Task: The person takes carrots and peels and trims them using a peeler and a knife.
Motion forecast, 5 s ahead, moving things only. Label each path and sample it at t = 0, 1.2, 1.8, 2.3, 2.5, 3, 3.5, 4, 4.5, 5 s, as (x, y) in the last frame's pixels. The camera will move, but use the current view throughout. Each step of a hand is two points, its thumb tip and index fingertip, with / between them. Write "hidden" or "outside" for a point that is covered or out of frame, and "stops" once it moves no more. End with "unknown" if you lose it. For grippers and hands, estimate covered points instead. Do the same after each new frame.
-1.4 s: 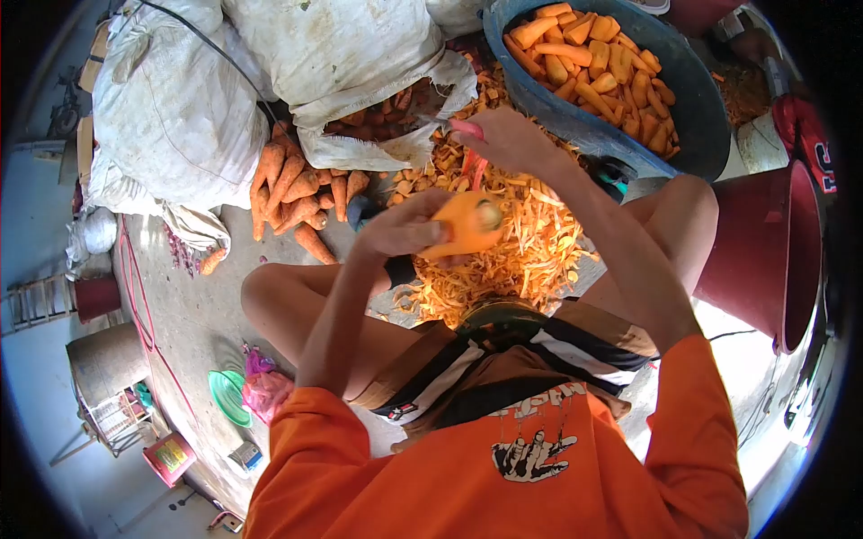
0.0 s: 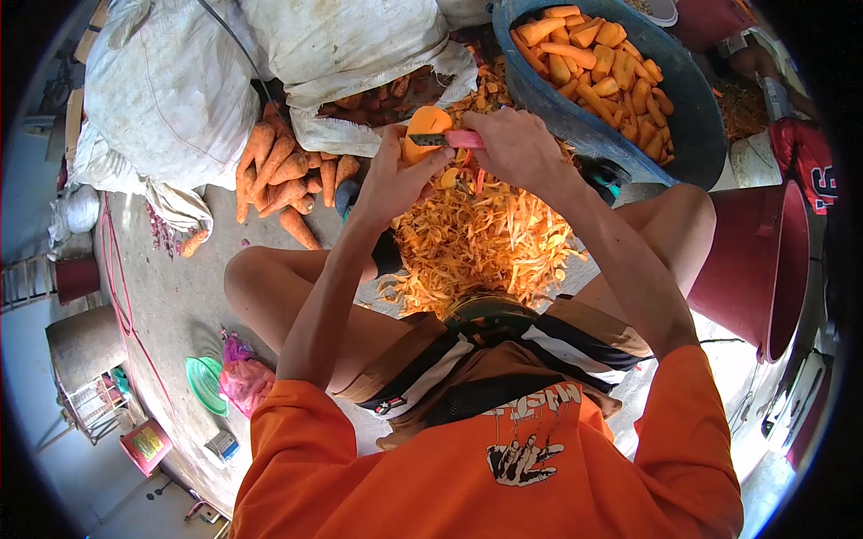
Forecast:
thick peeled carrot with a lengthwise crack: (426, 135) (414, 145) (410, 145) (405, 147) (401, 146) (386, 137) (391, 123) (427, 159) (425, 139) (421, 139)
small knife with pink handle: (449, 139) (451, 79) (437, 111) (434, 133) (433, 142) (434, 166) (454, 142) (492, 137) (452, 104) (443, 113)
orange-red plastic peeler: (476, 172) (392, 61) (392, 63) (396, 63) (391, 65) (363, 64) (364, 60) (438, 123) (428, 77) (426, 76)
left hand: (450, 149)/(422, 139) (385, 93)/(407, 91) (371, 92)/(399, 91) (375, 97)/(401, 95) (367, 96)/(397, 96) (355, 94)/(380, 91) (338, 90)/(365, 82) (420, 128)/(428, 145) (406, 111)/(432, 114) (400, 109)/(429, 112)
right hand: (476, 145)/(480, 132) (466, 90)/(455, 90) (441, 203)/(453, 120) (434, 204)/(450, 136) (428, 205)/(449, 145) (415, 199)/(450, 168) (446, 157)/(459, 144) (495, 139)/(494, 133) (435, 187)/(464, 112) (435, 193)/(455, 122)

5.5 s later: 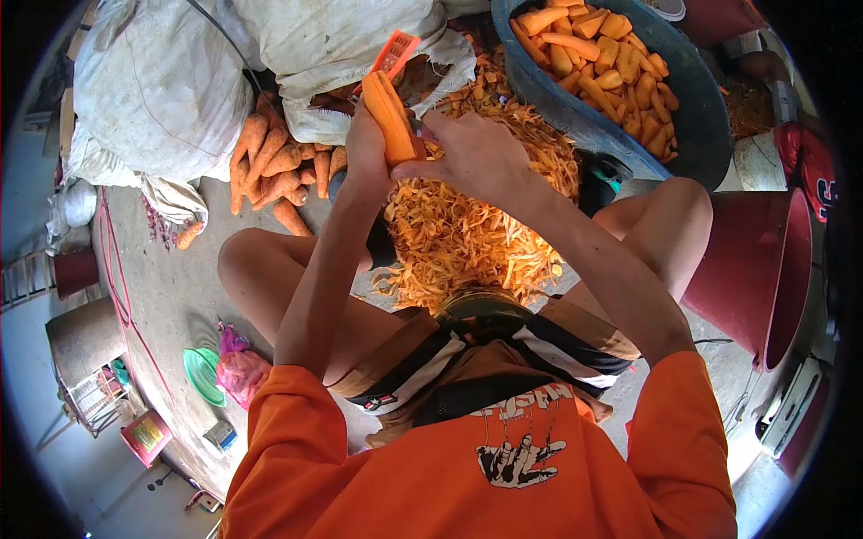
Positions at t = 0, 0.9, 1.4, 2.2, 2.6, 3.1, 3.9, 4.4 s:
thick peeled carrot with a lengthwise crack: (392, 121) (372, 105) (445, 136) hidden hidden hidden hidden hidden
tapered carrot: hidden hidden hidden hidden hidden (405, 86) (412, 93) (441, 134)
small knife with pink handle: (423, 129) (505, 75) (517, 37) (701, 96) (697, 89) (692, 80) (524, 67) (493, 99)
orange-red plastic peeler: (390, 59) (385, 49) (475, 57) (711, 48) (710, 46) (708, 44) (508, 104) (498, 143)
left hand: (368, 94)/(394, 95) (343, 70)/(365, 91) (426, 87)/(454, 105) (463, 98)/(452, 91) (395, 112)/(371, 117) (407, 88)/(387, 90) (394, 67)/(407, 65) (449, 97)/(461, 101)
right hand: (400, 182)/(439, 138) (496, 94)/(505, 78) (487, 29)/(483, 34) (723, 52)/(707, 39) (718, 45)/(703, 39) (715, 37)/(696, 26) (515, 78)/(519, 69) (496, 115)/(500, 106)

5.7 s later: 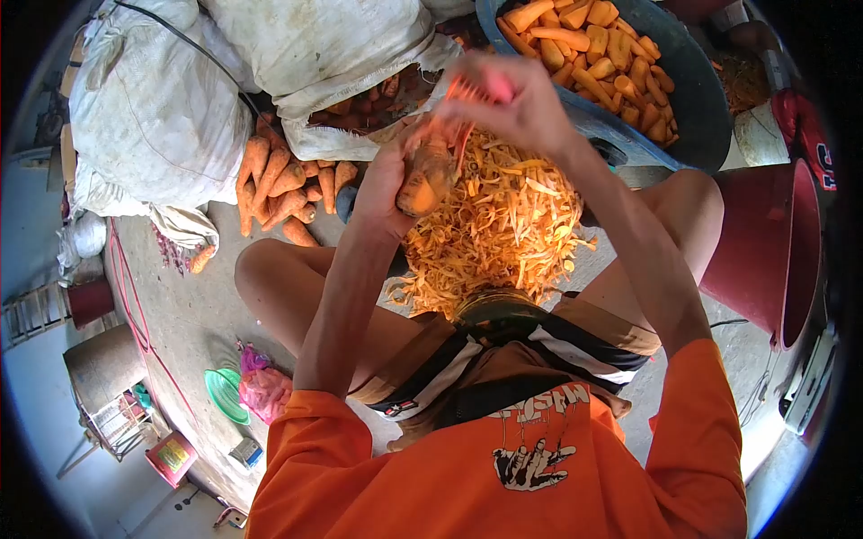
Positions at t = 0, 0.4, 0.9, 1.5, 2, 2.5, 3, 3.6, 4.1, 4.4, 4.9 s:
small knife with pink handle: (495, 85) (484, 82) (472, 141) (518, 43) (466, 164) (502, 50) (489, 126) (516, 54) (464, 135) (470, 146) (503, 49)
orange-red plastic peeler: (460, 112) (445, 128) (441, 151) (480, 67) (433, 169) (468, 79) (449, 142) (476, 78) (440, 166) (430, 174) (465, 72)
left hand: (414, 118)/(439, 115) (405, 119)/(429, 114) (403, 117)/(427, 114) (402, 120)/(425, 117) (406, 120)/(428, 122) stops
right hand: (448, 121)/(458, 88) (440, 105)/(458, 90) (437, 121)/(448, 96) (469, 62)/(482, 56) (430, 137)/(451, 114) (463, 67)/(485, 57) (440, 143)/(445, 114) (467, 75)/(482, 57) (429, 153)/(437, 123) (437, 137)/(455, 115) (455, 81)/(470, 72)

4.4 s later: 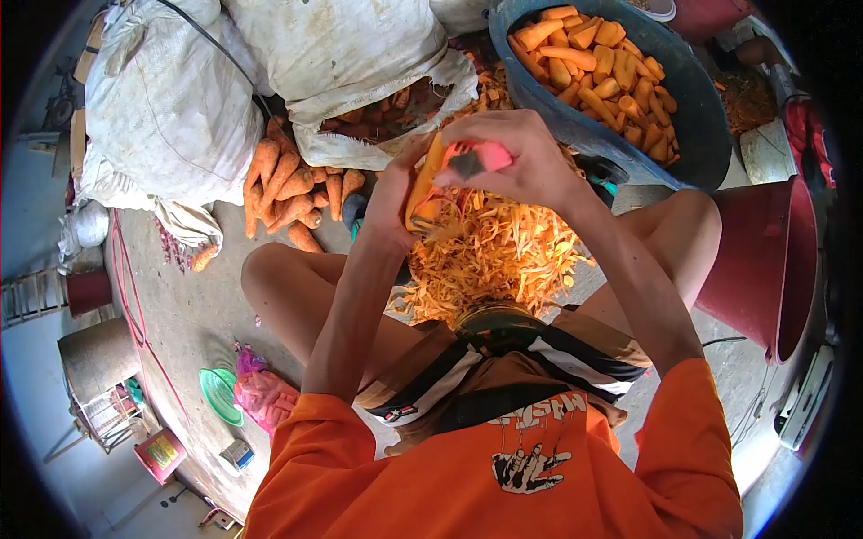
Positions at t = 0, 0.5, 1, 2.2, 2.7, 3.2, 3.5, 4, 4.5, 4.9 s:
tapered carrot: (425, 183) (427, 181) (430, 185) (424, 164) (427, 184) (422, 177) (424, 183) (432, 192) (428, 185) (421, 181)
small knife with pink handle: (483, 159) (516, 69) (484, 115) (470, 116) (517, 74) (503, 127) (524, 89) (508, 123) (538, 79) (506, 113)
orange-red plastic peeler: (444, 183) (480, 89) (459, 153) (448, 152) (480, 100) (461, 151) (485, 106) (463, 150) (495, 96) (462, 144)
left hand: (423, 135)/(443, 135) (423, 136)/(444, 136) (418, 124)/(438, 133) (410, 115)/(435, 121) (421, 141)/(444, 143) (417, 138)/(437, 129) (418, 139)/(438, 136) (421, 140)/(444, 133) (422, 141)/(449, 137) (408, 135)/(437, 129)
right hand: (453, 149)/(470, 128) (470, 97)/(484, 88) (449, 143)/(474, 117) (440, 148)/(452, 121) (470, 91)/(487, 82) (448, 154)/(457, 137) (461, 114)/(476, 98) (458, 146)/(476, 128) (478, 91)/(487, 78) (451, 140)/(460, 114)

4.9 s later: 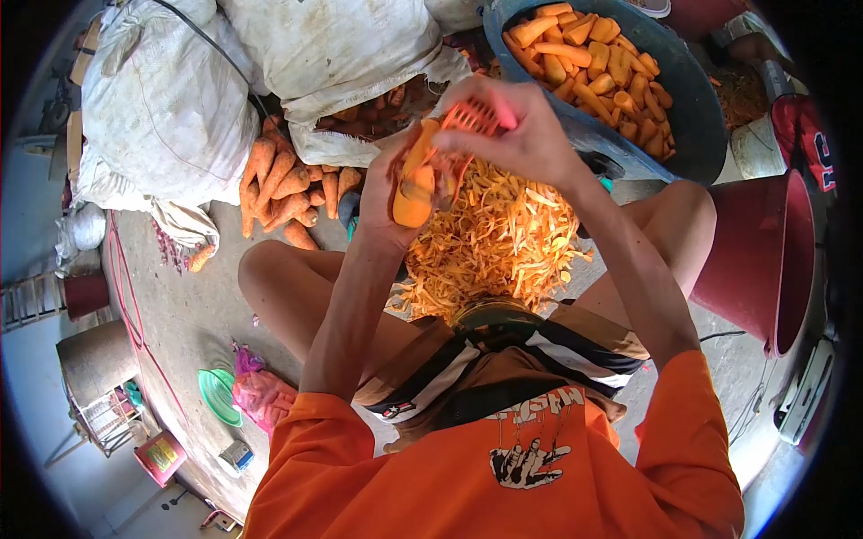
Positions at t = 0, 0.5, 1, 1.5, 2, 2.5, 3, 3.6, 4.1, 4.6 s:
tapered carrot: (417, 175) (422, 182) (419, 179) (415, 124) (423, 127) (419, 129) (410, 128) (417, 139) (405, 123) (387, 118)
small knife with pink handle: (500, 106) (495, 105) (522, 63) (480, 111) (461, 133) (456, 135) (475, 150) (465, 150) (457, 133) (484, 101)
orange-red plastic peeler: (457, 137) (458, 133) (482, 83) (499, 147) (491, 171) (483, 181) (483, 209) (484, 209) (478, 180) (483, 148)
left hand: (403, 130)/(432, 123) (413, 133)/(434, 129) (415, 137)/(437, 135) (443, 135)/(429, 127) (455, 142)/(428, 133) (448, 136)/(423, 137) (456, 149)/(408, 134) (450, 152)/(416, 148) (419, 137)/(400, 125) (409, 124)/(397, 109)
right hand: (446, 134)/(455, 108) (447, 130)/(476, 107) (479, 71)/(500, 51) (485, 129)/(491, 107) (486, 142)/(484, 129) (471, 144)/(482, 134) (457, 193)/(475, 184) (460, 195)/(469, 191) (469, 150)/(479, 136) (473, 127)/(485, 109)

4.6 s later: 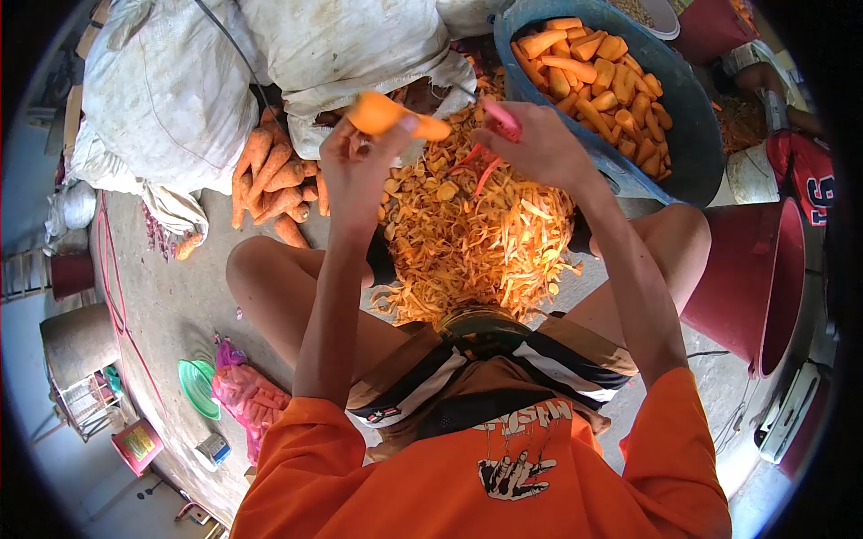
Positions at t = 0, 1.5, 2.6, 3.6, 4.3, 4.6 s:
tapered carrot: (395, 119) (415, 118) (424, 113) (376, 136) (412, 122) (404, 118)
small knife with pink handle: (492, 109) (444, 138) (452, 131) (485, 142) (465, 144) (455, 156)
orange-red plastic peeler: (487, 156) (460, 190) (456, 186) (466, 199) (471, 199) (461, 206)
left hand: (418, 127)/(405, 110) (449, 129)/(438, 121) (445, 130)/(433, 122) (374, 108)/(397, 112) (456, 142)/(442, 142) (459, 136)/(438, 136)
right hand: (480, 134)/(492, 118) (461, 161)/(461, 147) (455, 155)/(470, 152) (464, 167)/(476, 166) (466, 173)/(477, 160) (462, 181)/(467, 164)

